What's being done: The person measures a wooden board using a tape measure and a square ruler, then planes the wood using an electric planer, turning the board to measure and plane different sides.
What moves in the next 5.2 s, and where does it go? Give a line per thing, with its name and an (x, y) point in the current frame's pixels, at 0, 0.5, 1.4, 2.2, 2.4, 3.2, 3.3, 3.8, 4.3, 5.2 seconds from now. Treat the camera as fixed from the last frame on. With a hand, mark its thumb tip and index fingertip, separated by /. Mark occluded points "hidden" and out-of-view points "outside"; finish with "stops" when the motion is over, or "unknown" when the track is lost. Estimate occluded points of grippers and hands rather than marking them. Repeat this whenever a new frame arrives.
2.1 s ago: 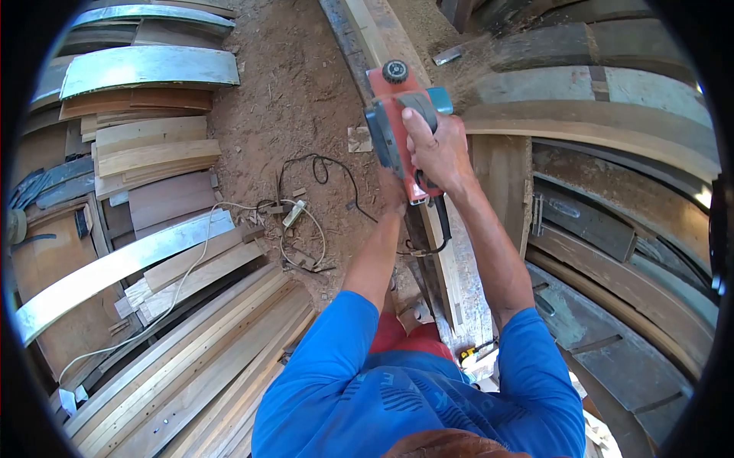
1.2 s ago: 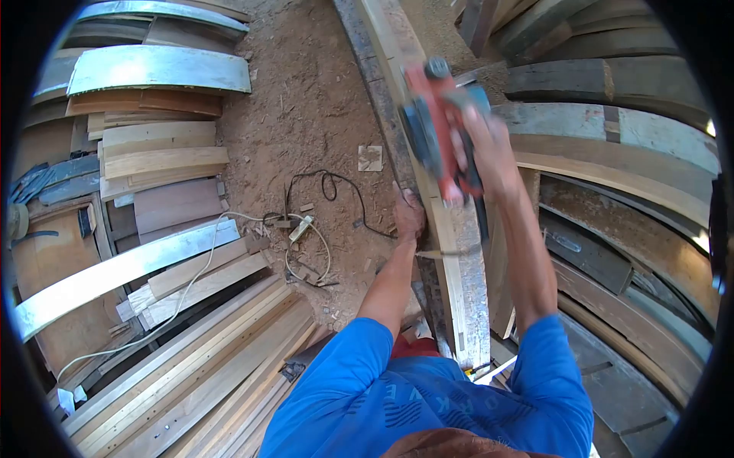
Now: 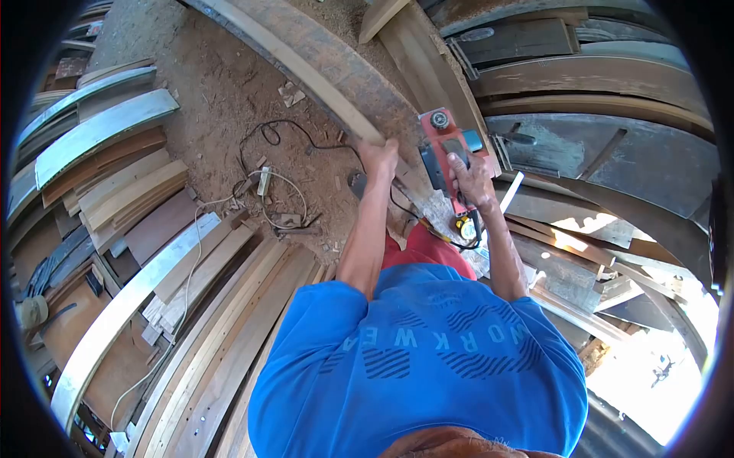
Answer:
red electric planer: (451, 158) (427, 157) stops
long notched wooden board: (315, 86) (296, 98) (279, 81) (221, 109) (148, 146) (129, 183) (128, 178) (130, 208) (167, 188) (149, 187)
metal square ruler: (510, 192) (510, 192) (504, 206) (552, 191) outside (89, 145) (89, 145) (91, 129) (111, 135) (106, 117)
left hand: (392, 141)/(364, 129) (366, 160)/(352, 143) (362, 162)/(357, 146) (281, 206)/(327, 170) (225, 252)/(282, 206) (193, 287)/(244, 239) (196, 289)/(248, 238) (213, 335)/(243, 298) (266, 361)/(295, 318) (253, 342)/(278, 304)
right hand: (450, 155)/(454, 168) (430, 162)/(433, 177) (481, 250)/(492, 227) (543, 189)/(548, 191) (565, 85)/(561, 73) (125, 85)/(122, 81) (126, 85)/(122, 83) (124, 90)/(128, 81) (144, 99)/(139, 94) (140, 96)/(145, 87)

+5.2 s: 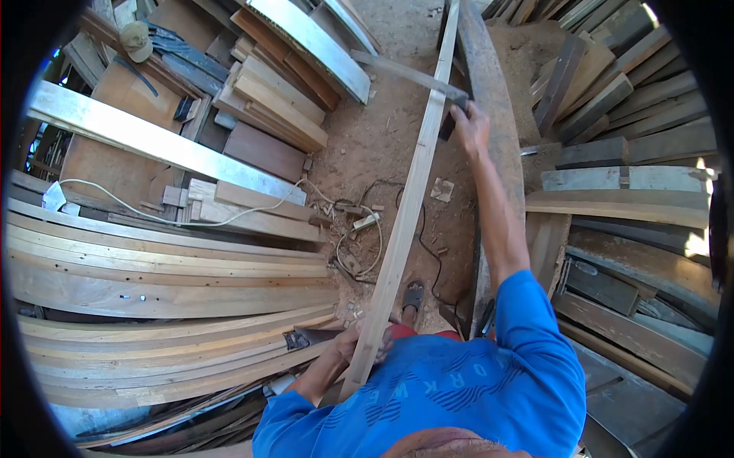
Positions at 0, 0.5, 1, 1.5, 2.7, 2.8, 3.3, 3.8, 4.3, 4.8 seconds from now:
red electric planer: (489, 321) (489, 321) (489, 321) (489, 321) (489, 321) (489, 321) (489, 321) (489, 321) (489, 321) (505, 322)
long notched wooden board: (420, 166) (489, 180) (603, 182) (589, 160) (591, 161) (599, 169) (580, 194) (506, 184) (496, 177) (497, 195)
metal square ruler: (415, 77) (586, 228) (533, 355) (513, 344) (508, 353) (503, 356) (518, 352) stops
left hand: (358, 326)/(398, 320) (457, 289)/(505, 269) (624, 226)/(651, 230) (606, 225)/(631, 237) (611, 218)/(639, 225) (616, 215)/(643, 217) (588, 232)/(621, 251) (485, 269)/(502, 284) (490, 288)/(482, 271) (497, 283)/(490, 268)
right hand: (454, 109)/(458, 108) (597, 273)/(592, 275) (516, 374)/(520, 378) (496, 374)/(498, 370) (526, 352)/(531, 348) (533, 342)/(535, 338) (549, 344)/(546, 328) (478, 341)/(494, 330) (474, 337)/(487, 327) (510, 331)/(509, 337)

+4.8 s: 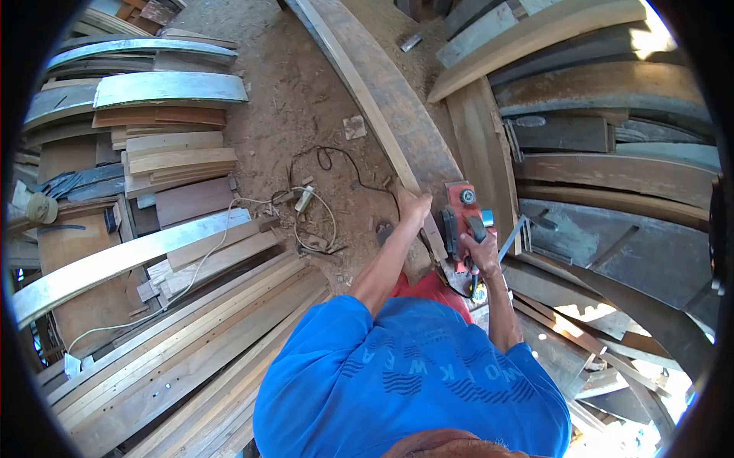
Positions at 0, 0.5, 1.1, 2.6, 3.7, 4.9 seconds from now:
red electric planer: (468, 223) (470, 231) (432, 227) (340, 55) (303, 4) outside
long notched wooden board: (369, 109) (382, 132) stops
left hand: (428, 192)/(414, 181) (432, 261)/(426, 247) (437, 307)/(445, 303) (218, 153)/(213, 157) (242, 98)/(237, 100) (251, 59)/(250, 62)
right hand: (464, 237)/(468, 243) (481, 246)/(474, 252) (432, 243)/(437, 244) (312, 25)/(323, 41) outside outside

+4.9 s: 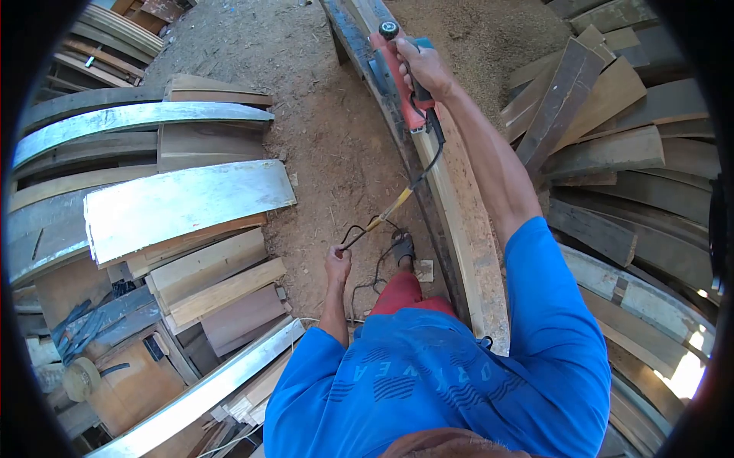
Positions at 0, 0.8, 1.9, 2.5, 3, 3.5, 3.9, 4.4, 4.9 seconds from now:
red electric planer: (401, 76) (481, 217) outside outside outside outside outside outside outside
long notched wooden board: (434, 166) (434, 166) (488, 352) (490, 409) (499, 421) (506, 457) outside outside outside
left hand: (347, 250)/(343, 249) (375, 270)/(371, 265) (468, 275)/(462, 268) (493, 358)/(487, 345) (493, 382)/(485, 369) (493, 406)/(486, 398) (491, 422)/(481, 406) (474, 424)/(470, 409) outside
right hand: (400, 46)/(397, 61) (458, 215)/(458, 220) (507, 425)/(499, 427) outside (503, 449)/(496, 447) (512, 427)/(505, 427) (507, 439)/(522, 434) (478, 440)/(487, 435) outside

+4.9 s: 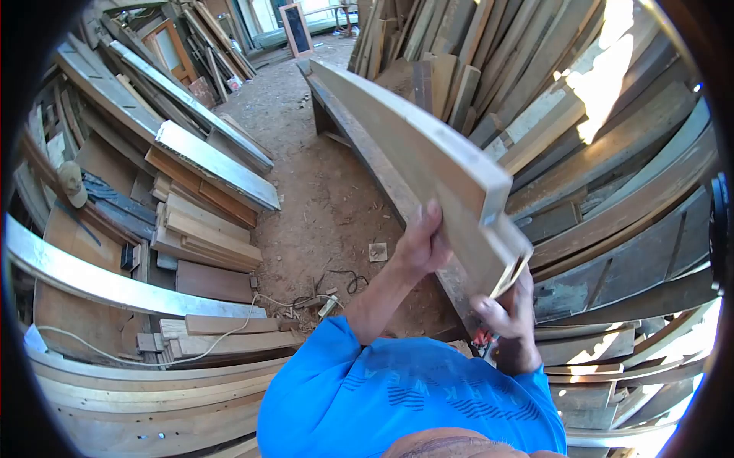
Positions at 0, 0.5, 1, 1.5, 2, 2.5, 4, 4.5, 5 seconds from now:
red electric planer: (483, 339) (483, 339) (483, 339) (483, 339) (483, 339) (483, 339) (496, 312) (496, 298) (462, 278)
long notched wooden board: (430, 160) (377, 144) (336, 158) (316, 157) (360, 160) (419, 178) (430, 213) (417, 195) (417, 195)
left hand: (429, 206)/(464, 190) (351, 184)/(409, 155) (315, 199)/(359, 179) (305, 204)/(353, 182) (332, 187)/(389, 158) (406, 200)/(447, 192) (448, 251)/(424, 241) (472, 379)/(482, 376) (395, 338)/(392, 333)
right hand: (478, 302)/(483, 232) (396, 300)/(445, 190) (336, 327)/(381, 210) (314, 328)/(358, 215) (357, 315)/(419, 196) (448, 318)/(481, 226) (497, 312)/(501, 311) (510, 286)/(503, 298) (468, 269)/(468, 280)

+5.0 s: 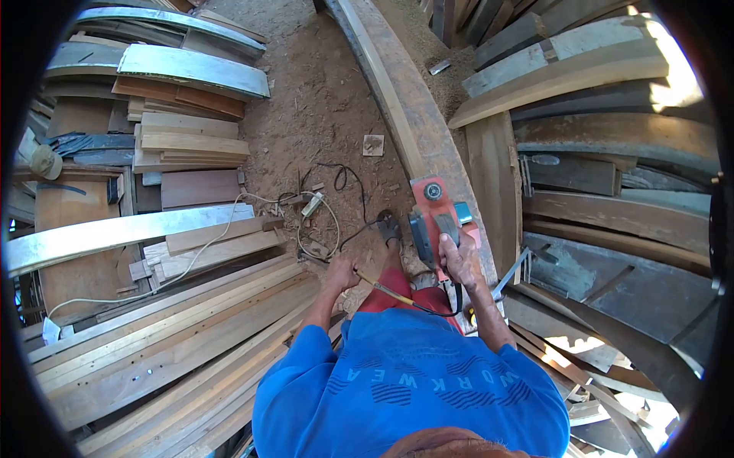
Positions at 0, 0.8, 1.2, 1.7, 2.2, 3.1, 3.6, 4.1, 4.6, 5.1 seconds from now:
red electric planer: (442, 226) (366, 45) (411, 137) (430, 191) (441, 142) (475, 254) (478, 265) outside stops
long notched wooden board: (396, 120) (396, 120) (396, 120) (396, 120) (396, 120) (388, 145) (410, 182) (412, 208) (405, 150) (350, 227)
left hand: (355, 273)/(353, 268) (358, 198)/(352, 197) (366, 251)/(362, 245) (376, 270)/(376, 261) (391, 229)/(372, 212) (406, 235)/(403, 220) (405, 261)/(412, 226) (257, 266)/(406, 177) (156, 346)/(252, 160) (297, 262)/(374, 228)
right hand: (442, 232)/(441, 240) (361, 30)/(368, 46) (411, 138)/(418, 155) (429, 200)/(433, 194) (455, 140)/(451, 158) (477, 255)/(471, 267) (477, 265)/(494, 251) (570, 355)/(481, 304) (624, 408)/(539, 444) (505, 277)/(501, 263)

